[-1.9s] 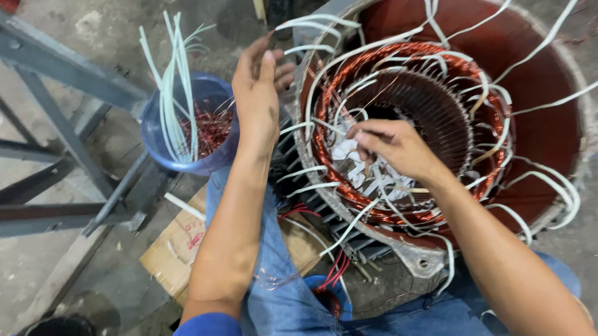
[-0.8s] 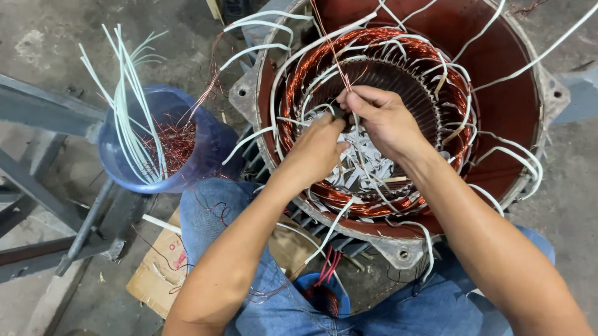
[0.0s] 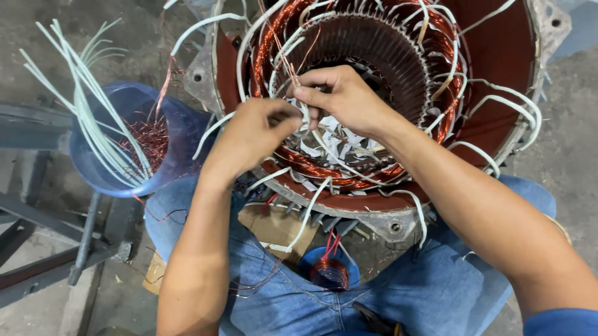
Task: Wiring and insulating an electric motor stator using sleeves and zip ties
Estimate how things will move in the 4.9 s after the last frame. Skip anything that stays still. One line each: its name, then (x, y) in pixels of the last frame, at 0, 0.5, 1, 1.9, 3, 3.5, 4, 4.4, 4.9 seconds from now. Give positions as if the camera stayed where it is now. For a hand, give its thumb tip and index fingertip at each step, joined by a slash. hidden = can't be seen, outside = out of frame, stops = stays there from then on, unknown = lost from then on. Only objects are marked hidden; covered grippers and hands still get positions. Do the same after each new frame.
bunch of white-sleeved copper lead wires: (302, 101) (293, 94) (288, 92) (281, 101) (280, 102) (283, 104) stops
left hand: (302, 121)/(304, 116) (290, 99)/(283, 90) (286, 83)/(286, 71) (273, 73)/(286, 87) (274, 83)/(279, 99) (277, 80)/(282, 92) (276, 78)/(281, 89) (277, 79)/(284, 83) (259, 65)/(279, 86)
right hand: (294, 93)/(286, 87) (296, 99)/(286, 94) (282, 107)/(279, 101) (283, 112)/(289, 134) (300, 96)/(295, 110) (290, 114)/(283, 116) (286, 120)/(278, 120) (283, 117)/(273, 120) (287, 115)/(279, 120)

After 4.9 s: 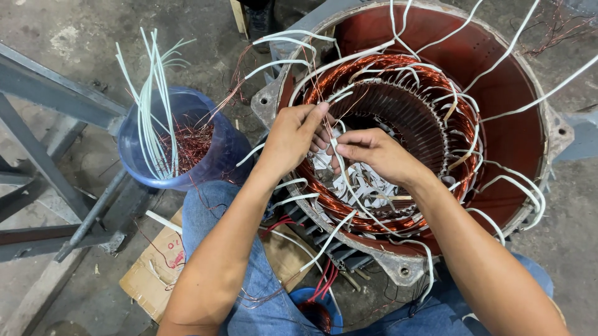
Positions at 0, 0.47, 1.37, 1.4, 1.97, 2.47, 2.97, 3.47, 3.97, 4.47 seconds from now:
left hand: (327, 105)/(335, 125) (328, 114)/(330, 124) (331, 118)/(333, 123) (331, 118)/(331, 120) (335, 128)/(331, 118) (336, 135)/(329, 119) (335, 137)/(328, 121) (336, 141)/(326, 129) (313, 105)/(309, 93) (324, 117)/(318, 108)
right hand: (334, 149)/(325, 151) (334, 151)/(324, 154) (333, 154)/(330, 166) (332, 154)/(329, 166) (333, 149)/(340, 168) (331, 150)/(335, 167) (331, 150)/(336, 168) (330, 154)/(326, 158) (327, 150)/(324, 164) (330, 152)/(327, 167)

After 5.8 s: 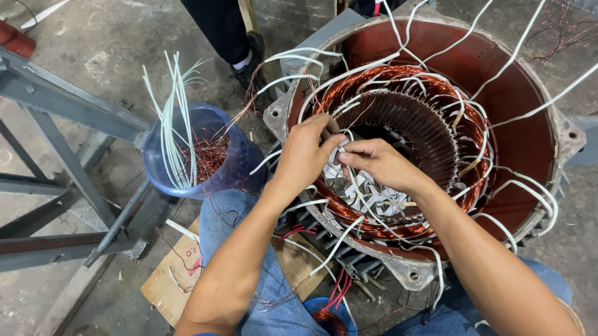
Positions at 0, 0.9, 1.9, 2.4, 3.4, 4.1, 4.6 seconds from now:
bunch of white-sleeved copper lead wires: (341, 148) (340, 150) (342, 147) (340, 149) (342, 150) (334, 163) (332, 164)
left hand: (344, 136)/(340, 132) (339, 143)/(338, 136) (328, 131)/(331, 124) (333, 144)/(337, 134) (323, 123)/(327, 119) (311, 114)/(312, 101) (308, 110)/(308, 99)
right hand: (341, 157)/(337, 168) (339, 159)/(338, 170) (338, 155)/(337, 170) (337, 159)/(338, 174) (337, 159)/(337, 173) (330, 171)/(327, 181) (328, 174)/(325, 182)

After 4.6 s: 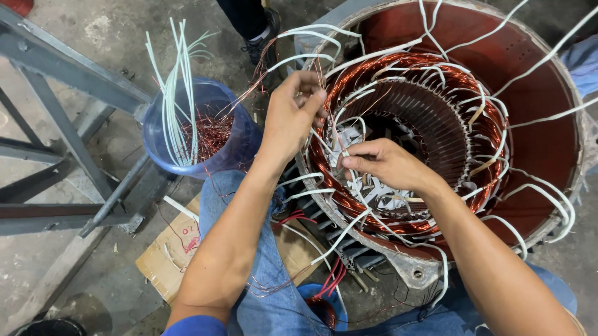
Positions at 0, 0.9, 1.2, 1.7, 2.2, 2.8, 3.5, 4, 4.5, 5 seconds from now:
bunch of white-sleeved copper lead wires: (344, 152) (342, 155) (341, 156) (349, 148) (346, 149) (350, 148) (349, 146) (347, 146) (352, 147) (355, 144)
left hand: (323, 93)/(324, 80) (300, 69)/(309, 76) (298, 70)/(302, 75) (329, 90)/(333, 91) (327, 99)/(328, 95) (331, 90)/(338, 82) (326, 83)/(330, 76) (316, 88)/(323, 87) (340, 101)/(344, 97) (356, 122)/(356, 112)
right hand: (339, 163)/(334, 171) (340, 165)/(343, 180) (340, 167)/(342, 181) (345, 155)/(340, 162) (342, 157)/(339, 166) (346, 157)/(340, 167) (346, 154)/(343, 166) (344, 154)/(339, 165) (347, 156)/(342, 168) (349, 152)/(344, 161)

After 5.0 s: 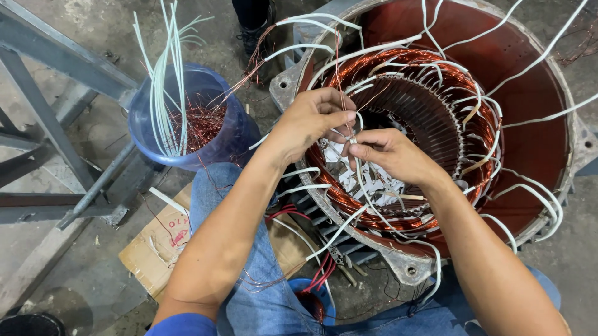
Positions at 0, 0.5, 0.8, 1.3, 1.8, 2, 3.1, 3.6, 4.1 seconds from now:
left hand: (355, 116)/(355, 106) (355, 111)/(356, 107) (358, 109)/(358, 107) (353, 100)/(355, 116) (360, 101)/(358, 101) (357, 113)/(361, 109) (350, 123)/(351, 123) stops
right hand: (347, 146)/(341, 156) (349, 145)/(344, 157) (351, 140)/(343, 149) (351, 143)/(341, 149) (356, 136)/(347, 145) (354, 138)/(348, 147) (349, 143)/(347, 150) (357, 139)/(349, 145) (345, 141)/(341, 146)

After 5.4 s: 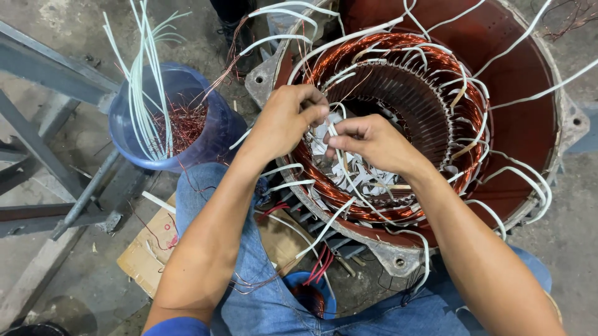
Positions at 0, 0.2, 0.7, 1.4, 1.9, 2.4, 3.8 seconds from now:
left hand: (326, 110)/(329, 109) (328, 110)/(329, 110) (332, 106)/(330, 111) (322, 97)/(324, 95) (327, 115)/(328, 106) (334, 109)/(336, 98) (328, 116)/(329, 116)

